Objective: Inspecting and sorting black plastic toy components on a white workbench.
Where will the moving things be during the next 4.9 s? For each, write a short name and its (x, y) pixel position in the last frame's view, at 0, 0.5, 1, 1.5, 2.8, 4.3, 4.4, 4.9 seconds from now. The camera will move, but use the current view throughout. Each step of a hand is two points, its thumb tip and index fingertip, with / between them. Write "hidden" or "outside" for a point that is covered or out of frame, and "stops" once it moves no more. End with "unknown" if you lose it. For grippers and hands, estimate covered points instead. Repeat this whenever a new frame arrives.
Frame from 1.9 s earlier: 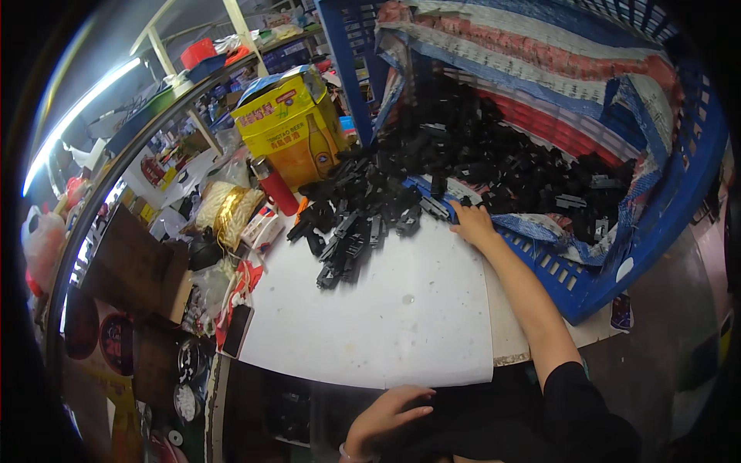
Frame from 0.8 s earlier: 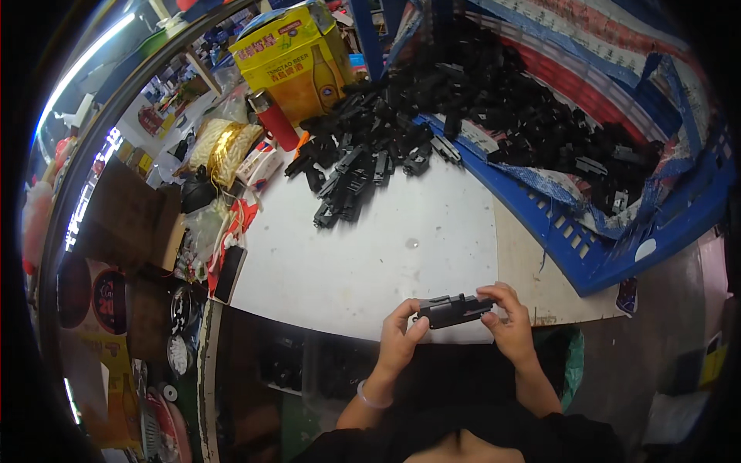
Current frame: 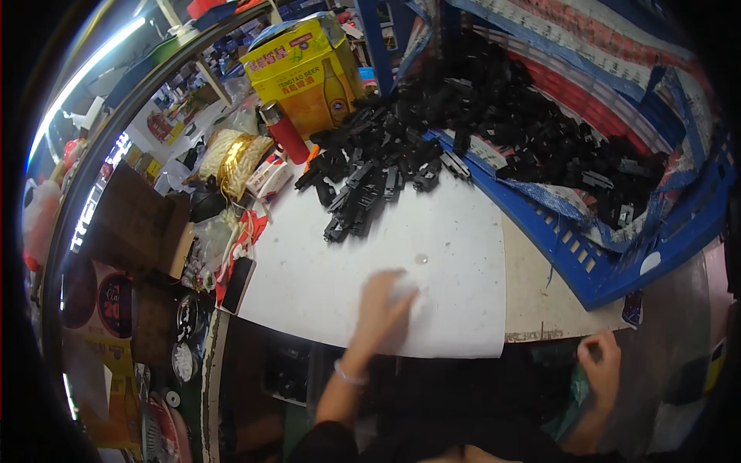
black plastic toy part: hidden (369, 235) (410, 281) (431, 281) (465, 330) hidden hidden hidden
black plastic toy part: hidden hidden (382, 248) (382, 248) (382, 248) (473, 326) (481, 327) hidden
left hand: (412, 294)/(401, 272) (373, 253)/(352, 238) (413, 299)/(400, 287) (416, 307)/(411, 295) (449, 336)/(445, 324) (449, 330)/(444, 322) (455, 335)/(451, 324) (390, 227)/(371, 228)
right hand: (581, 350)/(585, 345) (514, 373)/(516, 354) (445, 337)/(443, 322) (438, 304)/(450, 282) (489, 335)/(492, 318) (498, 328)/(500, 311) (502, 328)/(509, 311) (537, 378)/(546, 361)

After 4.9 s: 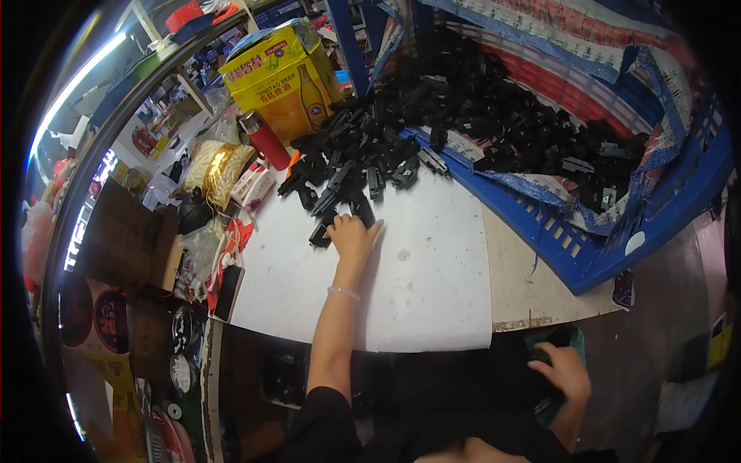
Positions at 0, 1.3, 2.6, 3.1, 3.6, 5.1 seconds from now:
black plastic toy part: (361, 211) (450, 322) hidden hidden hidden hidden
black plastic toy part: (321, 233) (321, 233) (397, 277) (456, 315) (466, 321) hidden
black plastic toy part: (375, 183) (375, 183) (375, 183) (375, 183) (375, 183) (444, 314)
left hand: (376, 226)/(357, 228) (423, 329)/(418, 319) (378, 273)/(383, 281) (437, 329)/(436, 317) (447, 325)/(449, 322) (418, 332)/(425, 314)
right hand: (531, 367)/(539, 349) (471, 326)/(472, 304) (470, 322)/(469, 310) (486, 318)/(486, 305) (490, 324)/(491, 311) (470, 318)/(467, 307)

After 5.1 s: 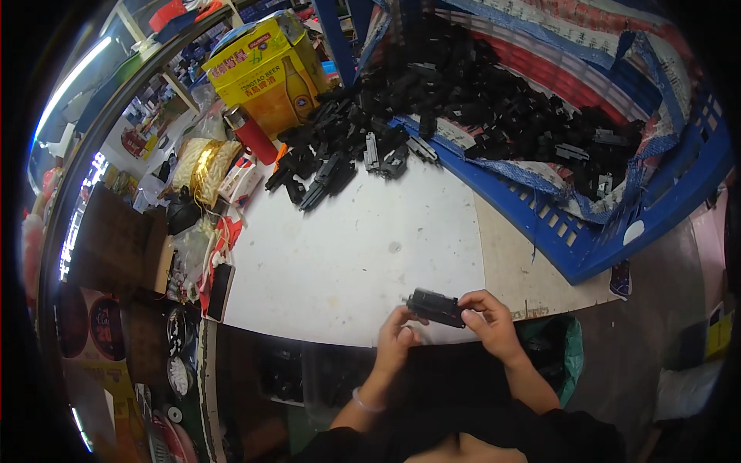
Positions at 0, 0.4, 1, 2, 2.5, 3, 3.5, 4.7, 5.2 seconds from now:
black plastic toy part: (438, 308) (456, 320) (461, 320) hidden hidden hidden hidden hidden hidden
black plastic toy part: (394, 164) (394, 164) (394, 164) (452, 273) (465, 312) (509, 319) hidden hidden hidden
black plastic toy part: (372, 152) (372, 152) (372, 152) (372, 152) (372, 152) (372, 152) (372, 151) (476, 308) (525, 323)
left hand: (411, 327)/(418, 307) (427, 319)/(427, 316) (432, 323)/(432, 321) (427, 273)/(425, 277) (434, 321)/(431, 310) (456, 325)/(455, 305) (384, 164)/(363, 165) (436, 312)/(434, 296) (453, 326)/(454, 304)
right hand: (465, 311)/(462, 300) (477, 322)/(471, 302) (482, 324)/(479, 311) (506, 309)/(503, 295) (494, 316)/(495, 306) (531, 315)/(536, 310) (541, 360)/(548, 346) (494, 317)/(498, 298) (533, 319)/(535, 310)

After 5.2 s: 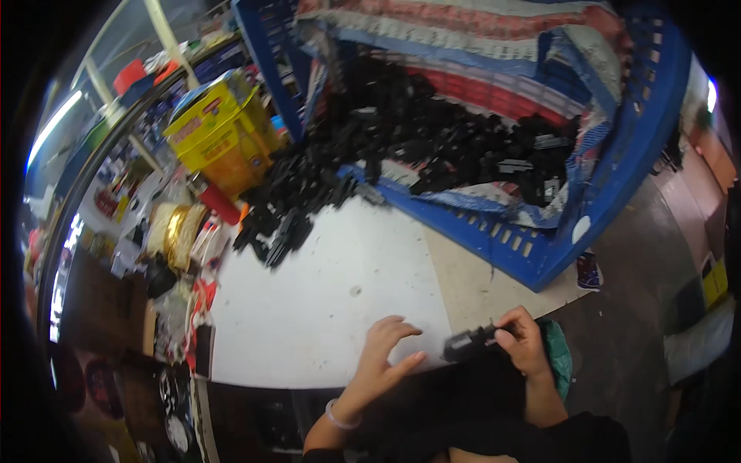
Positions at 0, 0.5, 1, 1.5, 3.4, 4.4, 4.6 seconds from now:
blue plastic crate with striped liner: (463, 104) (463, 104) (466, 69) (459, 91) (495, 127) (483, 145) (483, 145)
black plastic toy part: hidden hidden hidden hidden hidden (418, 401) (366, 347)
black plastic toy part: hidden hidden hidden hidden hidden (502, 361) (489, 342)
left hand: (418, 355)/(414, 335) (397, 272)/(387, 236) unknown
right hand: (495, 334)/(497, 325) (558, 249)/(600, 222) (545, 239)/(567, 220) (555, 244)/(575, 225) (469, 376)/(487, 347) (500, 379)/(493, 349) (503, 353)/(483, 316)

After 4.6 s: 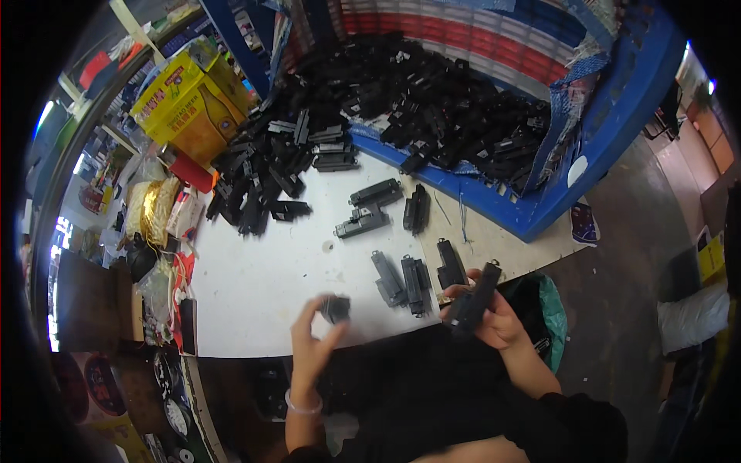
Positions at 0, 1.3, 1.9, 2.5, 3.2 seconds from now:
black plastic toy part: (336, 309) (333, 264) stops
black plastic toy part: (474, 301) (432, 320) hidden hidden hidden
black plastic toy part: (450, 266) (450, 266) (457, 269) (442, 301) hidden
left hand: (350, 325)/(337, 301) (401, 330)/(402, 314) (382, 376)/(384, 354) (410, 306)/(414, 301) (316, 378)/(304, 367)
right hand: (489, 314)/(467, 271) (461, 321)/(462, 299) (450, 258)/(449, 236) (470, 293)/(481, 275) (422, 298)/(433, 271)

